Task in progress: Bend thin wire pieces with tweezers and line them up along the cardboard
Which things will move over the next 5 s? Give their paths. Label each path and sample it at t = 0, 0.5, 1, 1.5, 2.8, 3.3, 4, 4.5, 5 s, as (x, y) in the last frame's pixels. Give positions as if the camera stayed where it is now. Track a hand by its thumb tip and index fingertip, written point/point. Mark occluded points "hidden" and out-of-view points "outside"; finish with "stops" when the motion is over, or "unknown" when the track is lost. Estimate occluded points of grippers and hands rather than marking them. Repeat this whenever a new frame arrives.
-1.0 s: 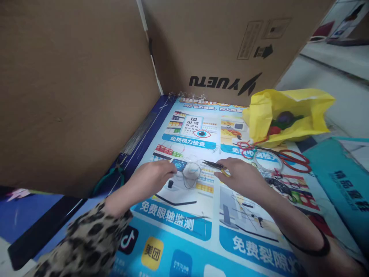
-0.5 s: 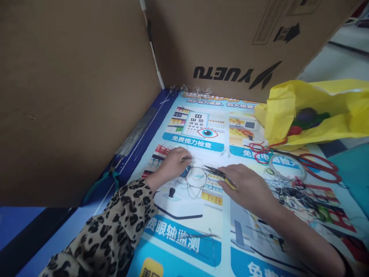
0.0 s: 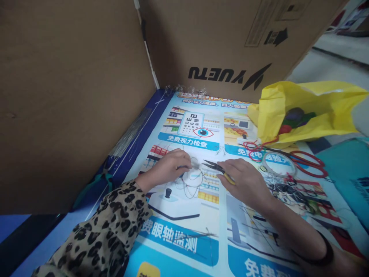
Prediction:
yellow-handled pliers: (220, 170) (218, 172) (219, 173) (215, 177) (214, 179) (213, 188) (210, 169) (210, 171) (203, 174)
left hand: (189, 168)/(192, 169) (190, 175)/(192, 174) (190, 174)/(191, 175) (191, 175)/(192, 174) (186, 160)/(190, 156) (186, 161)/(189, 158) (183, 180)/(185, 178) (186, 191)/(188, 179) (185, 190)/(189, 181)
right hand: (221, 175)/(218, 164) (220, 177)/(216, 167) (222, 177)/(217, 168) (220, 180)/(214, 173) (220, 184)/(215, 178) (217, 192)/(210, 183) (214, 174)/(210, 165) (211, 175)/(207, 167) (205, 176)/(201, 171)

